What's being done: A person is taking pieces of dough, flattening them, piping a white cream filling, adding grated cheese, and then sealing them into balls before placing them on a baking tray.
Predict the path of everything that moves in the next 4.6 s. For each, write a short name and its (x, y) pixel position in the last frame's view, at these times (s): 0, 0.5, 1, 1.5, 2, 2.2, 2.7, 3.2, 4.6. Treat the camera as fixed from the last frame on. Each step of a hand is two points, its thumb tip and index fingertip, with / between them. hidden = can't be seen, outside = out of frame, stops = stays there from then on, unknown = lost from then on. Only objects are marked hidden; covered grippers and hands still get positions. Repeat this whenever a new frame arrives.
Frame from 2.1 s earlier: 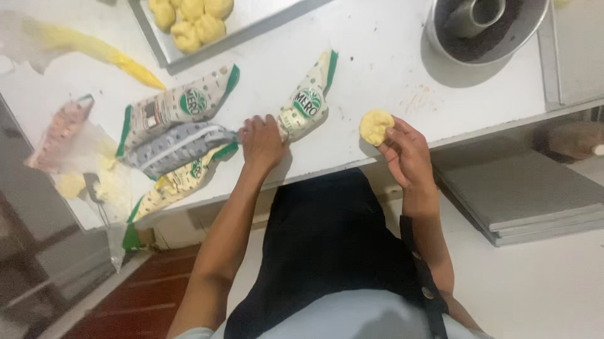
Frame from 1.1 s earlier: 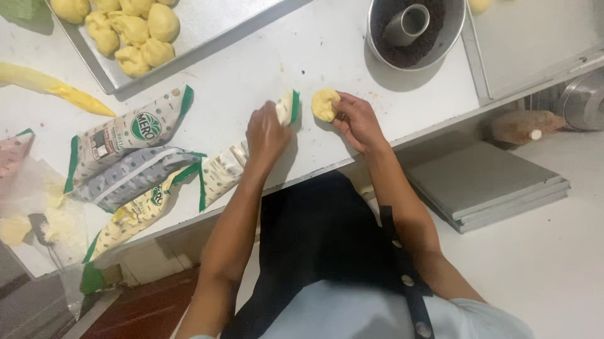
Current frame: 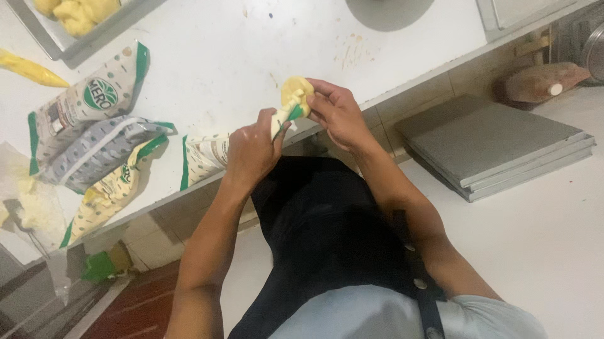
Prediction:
yellow dough piece with filling: (296, 95) (291, 82) (301, 52) (329, 65) (269, 49) (220, 57) (131, 115) (38, 230) (14, 236)
white and green Mero cream piping bag: (236, 147) (227, 141) (205, 127) (228, 96) (196, 126) stops
left hand: (288, 123)/(273, 116) (275, 113)/(261, 108) (251, 76)/(233, 71) (240, 25)/(237, 18) (234, 61)/(235, 25) (207, 108)/(201, 56) (102, 212)/(77, 194) (59, 215)/(25, 221) (10, 242)/(5, 238)
right hand: (307, 97)/(299, 79) (301, 88)/(294, 70) (311, 58)/(305, 40) (343, 70)/(336, 51) (284, 50)/(273, 32) (237, 57)/(220, 38) (138, 112)/(125, 102) (27, 232)/(41, 218) (6, 241)/(17, 224)

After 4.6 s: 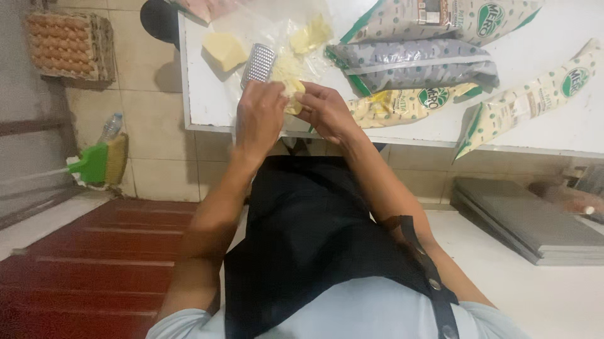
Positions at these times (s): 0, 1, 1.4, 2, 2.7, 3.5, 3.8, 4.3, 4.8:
yellow dough piece with filling: (293, 96) (280, 104) (289, 90) (272, 87) (262, 82) (312, 88) (414, 108) (598, 167) outside
left hand: (285, 100)/(285, 93) (270, 98)/(275, 96) (279, 98)/(274, 86) (245, 113)/(248, 101) (237, 98)/(238, 104) (310, 96)/(308, 92) (410, 112)/(410, 105) (590, 166)/(586, 164) outside
right hand: (294, 96)/(288, 84) (279, 105)/(276, 90) (294, 90)/(294, 76) (308, 88)/(302, 80) (287, 96)/(295, 82) (317, 101)/(335, 42) (412, 116)/(468, 75) (589, 172)/outside outside

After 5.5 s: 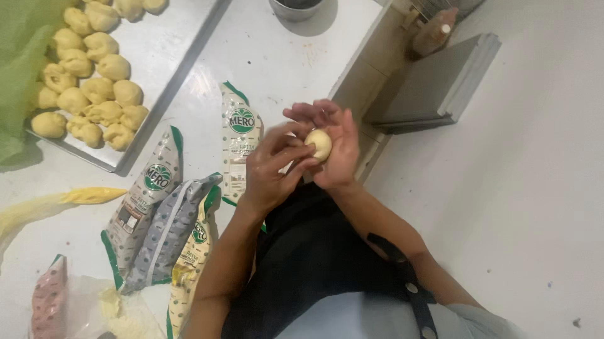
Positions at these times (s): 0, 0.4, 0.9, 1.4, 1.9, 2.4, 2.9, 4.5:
yellow dough piece with filling: (318, 144) (344, 84) outside outside outside outside outside hidden
left hand: (314, 155)/(316, 152) (334, 97)/(334, 95) outside outside outside outside (341, 3)/outside (215, 292)/(208, 298)
right hand: (351, 121)/(313, 107) (357, 69)/(328, 64) outside outside outside outside outside outside

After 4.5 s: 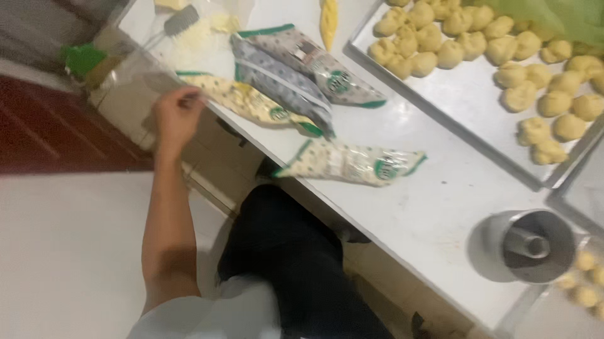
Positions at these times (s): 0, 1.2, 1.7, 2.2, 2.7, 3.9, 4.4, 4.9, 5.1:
yellow dough piece: hidden (429, 66) (465, 43) (233, 125) (200, 117) (221, 162) (241, 149) (230, 148) (229, 144)
small yellow dough lump: hidden (386, 53) (386, 53) (386, 53) (390, 67) (460, 107) stops
yellow dough lump: hidden (399, 37) (399, 37) (399, 37) (399, 37) (399, 37) (401, 41) (387, 48) (383, 49)
left hand: (205, 97)/(201, 90) (162, 81)/(167, 75) (141, 78)/(144, 68) (228, 137)/(239, 115) (193, 122)/(211, 95) (218, 165)/(217, 147) (238, 156)/(238, 137) (228, 150)/(228, 134) (225, 147)/(224, 131)
right hand: (490, 298)/(521, 303) (420, 60)/(445, 64) (444, 48)/(464, 41) (211, 121)/(240, 117) (385, 70)/(406, 60) (405, 54)/(412, 45) (394, 59)/(422, 31) (396, 40)/(401, 35) (383, 50)/(386, 50)

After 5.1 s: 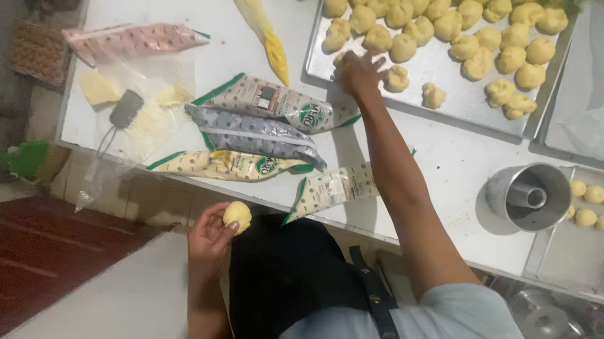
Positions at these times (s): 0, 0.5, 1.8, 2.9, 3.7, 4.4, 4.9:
yellow dough piece: (237, 217) (233, 198) (280, 289) (209, 211) (216, 204) (314, 232) (302, 238)
left hand: (235, 222)/(227, 205) (233, 210)/(223, 188) (281, 292)/(291, 264) (204, 216)/(213, 200) (209, 220)/(221, 194) (300, 233)/(307, 204) (298, 244)/(294, 223)
right hand: (343, 63)/(346, 61) (316, 104)/(318, 100) (281, 290)/(292, 276) (200, 223)/(250, 188) (218, 207)/(235, 188) (318, 231)/(316, 219) (301, 237)/(300, 226)

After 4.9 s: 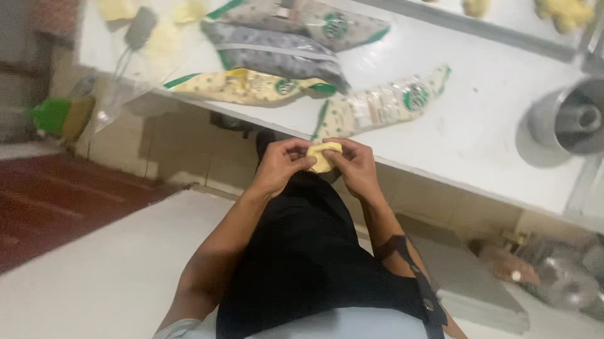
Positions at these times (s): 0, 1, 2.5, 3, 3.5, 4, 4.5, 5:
white and green Mero cream piping bag: (382, 105) (382, 105) (384, 105) (369, 108) (390, 96) (404, 97) (400, 101) (400, 99)
yellow dough piece: (324, 156) (205, 68) (457, 144) (458, 114) (467, 89) (455, 82) (452, 83) (446, 91)
left hand: (319, 163)/(315, 142) (155, 59)/(146, 47) (368, 123)/(372, 97) (390, 120)/(392, 94) (417, 105)/(426, 83) (448, 96)/(426, 93) (442, 96)/(421, 99) (442, 95)/(422, 99)
right hand: (323, 153)/(321, 143) (209, 67)/(210, 58) (465, 149)/(461, 138) (470, 118)/(462, 108) (480, 91)/(469, 82) (480, 79)/(457, 74) (478, 81)/(455, 75) (473, 90)/(452, 82)

